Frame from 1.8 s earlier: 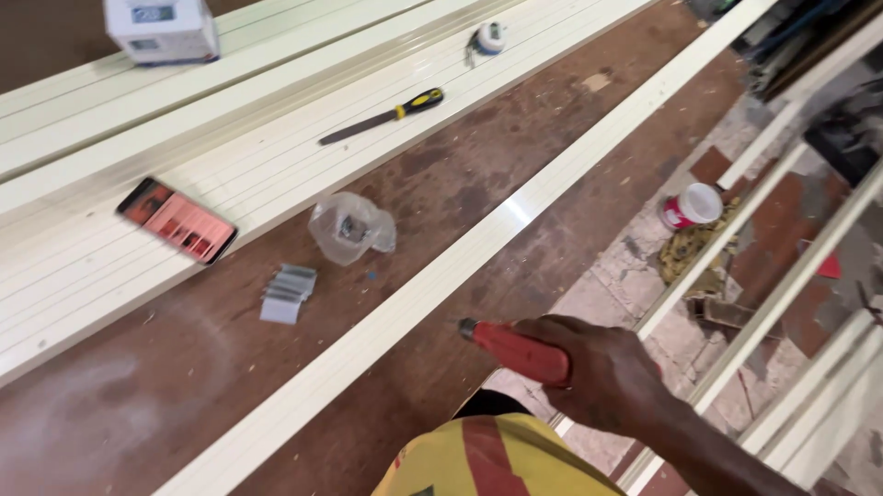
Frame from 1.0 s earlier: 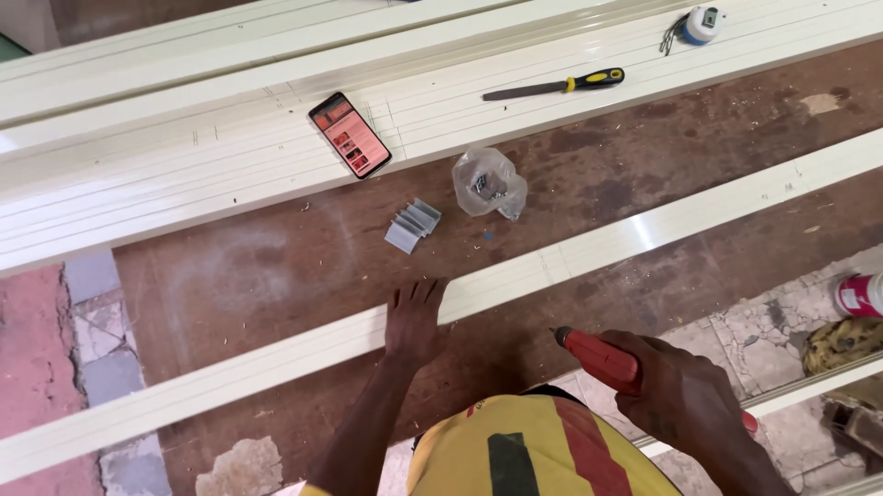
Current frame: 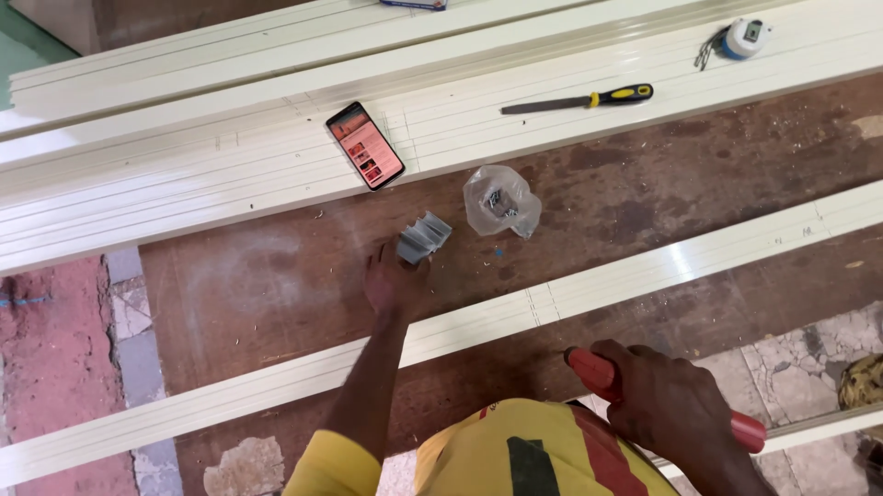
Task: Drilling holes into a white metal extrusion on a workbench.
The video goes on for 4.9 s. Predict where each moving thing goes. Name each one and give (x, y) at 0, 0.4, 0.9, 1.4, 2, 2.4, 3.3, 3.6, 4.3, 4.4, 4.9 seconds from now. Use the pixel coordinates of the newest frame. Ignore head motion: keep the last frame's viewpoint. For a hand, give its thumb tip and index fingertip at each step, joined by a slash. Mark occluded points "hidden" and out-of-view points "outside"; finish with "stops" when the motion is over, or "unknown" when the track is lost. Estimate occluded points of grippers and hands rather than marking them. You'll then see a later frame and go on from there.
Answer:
red electric drill: (597, 373) (597, 369) (598, 367) (599, 368) (604, 369) (598, 368) (601, 373) (610, 383) (635, 389) (632, 391) (633, 397)
small metal angle bracket: (413, 245) (419, 249) (541, 299) stops
left hand: (426, 259)/(398, 235) (428, 264)/(403, 235) (515, 285)/(522, 282) (499, 221)/(509, 210) (510, 226)/(515, 215) (519, 231)/(519, 225) (477, 229)/(485, 221) (474, 269)/(484, 267) (496, 291)/(502, 297) stops
right hand: (610, 404)/(599, 348) (574, 406)/(595, 346) (586, 405)/(598, 345) (606, 403)/(602, 353) (586, 413)/(602, 349) (576, 406)/(598, 350) (606, 404)/(606, 343) (621, 419)/(615, 353) (632, 441)/(659, 369) (630, 442)/(659, 371) (632, 448)/(659, 378)

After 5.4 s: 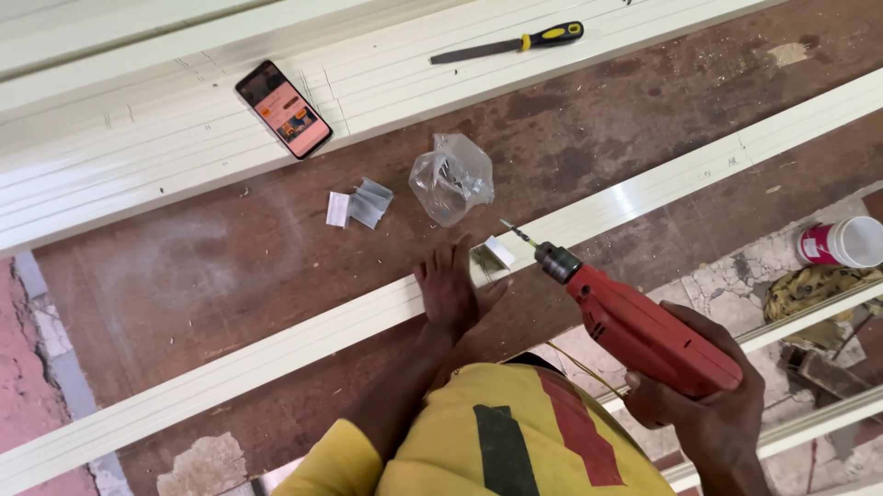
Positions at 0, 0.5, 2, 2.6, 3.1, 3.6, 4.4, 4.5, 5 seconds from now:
red electric drill: (642, 331) (644, 329) (637, 324) (636, 325) (634, 325) (633, 324) (552, 300) (550, 298) (534, 280)
small metal angle bracket: (494, 255) (490, 262) (483, 269) (482, 271) (479, 271) (475, 270) (472, 259) (471, 257) (465, 248)
small metal screw: (506, 225) (509, 231) (496, 235) (494, 239) (492, 239) (492, 239) (478, 253) (477, 252) (471, 242)
left hand: (502, 282)/(466, 233) (497, 283)/(477, 240) (493, 289)/(478, 252) (493, 292)/(479, 254) (493, 293)/(479, 254) (492, 291)/(477, 253) (490, 286)/(476, 247) stops
right hand: (634, 380)/(666, 314) (635, 373)/(671, 312) (627, 367)/(660, 301) (626, 369)/(658, 304) (625, 371)/(657, 304) (624, 367)/(657, 302) (560, 339)/(564, 271) (560, 336)/(562, 266) (550, 314)/(541, 252)

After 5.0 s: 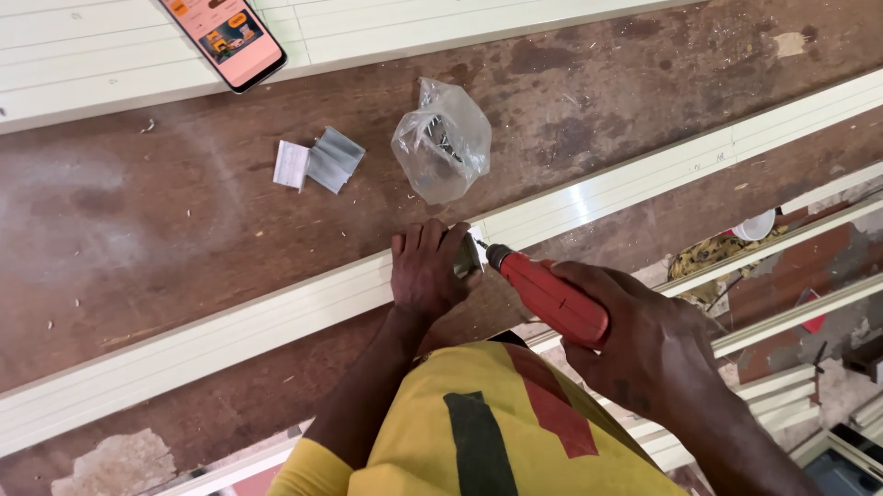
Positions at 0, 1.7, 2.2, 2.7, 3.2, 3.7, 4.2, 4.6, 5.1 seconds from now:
red electric drill: (552, 298) (588, 289) (605, 304) (613, 312) (640, 341) (620, 352) (621, 377) (620, 391) (623, 372)
left hand: (475, 272)/(465, 227) (477, 272)/(461, 216) (222, 4)/outside (214, 7)/outside outside (406, 216)/(408, 212) (442, 254)/(444, 251) (445, 282)/(447, 277) (461, 283)/(446, 263)
right hand: (569, 341)/(563, 264) (605, 340)/(599, 257) unknown

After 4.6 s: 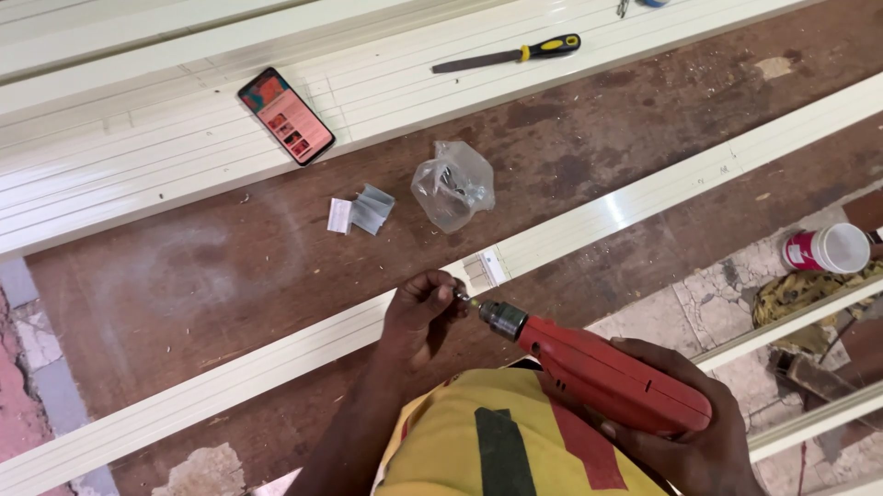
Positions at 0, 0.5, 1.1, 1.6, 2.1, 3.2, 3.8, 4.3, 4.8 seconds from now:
red electric drill: (610, 375) (619, 365) (555, 328) (528, 307) (525, 307) (579, 329) (579, 350) (589, 333) (558, 316)
left hand: (445, 289)/(449, 288) (469, 301)/(457, 287) (483, 291)/(468, 253) (486, 292)/(472, 255) (484, 288)/(471, 253) (453, 269)/(451, 243) (467, 283)/(461, 245) (482, 295)/(454, 236) (500, 292)/(462, 248)
right hand: (609, 426)/(621, 351) (610, 416)/(632, 344) (567, 363)/(571, 303) (522, 336)/(528, 272) (541, 330)/(522, 269) (580, 375)/(589, 298) (581, 395)/(590, 321) (591, 376)/(603, 310) (567, 355)/(567, 286)

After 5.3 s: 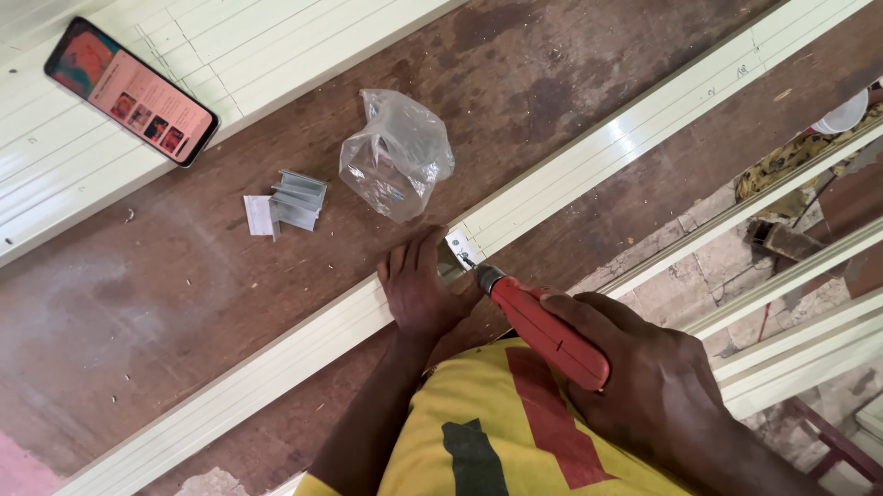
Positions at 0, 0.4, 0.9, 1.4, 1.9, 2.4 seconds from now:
red electric drill: (546, 332) (554, 325) (563, 320) (563, 313) (547, 292) (528, 256)
left hand: (484, 271)/(442, 227) (464, 264)/(446, 222) (464, 258)/(446, 225) (463, 260)/(447, 225) (461, 264)/(446, 230) (452, 261)/(436, 220)
right hand: (551, 366)/(549, 288) (573, 365)/(551, 279) (586, 350)/(557, 288) (588, 335)/(558, 274) (562, 335)/(531, 257) (561, 298)/(529, 237)

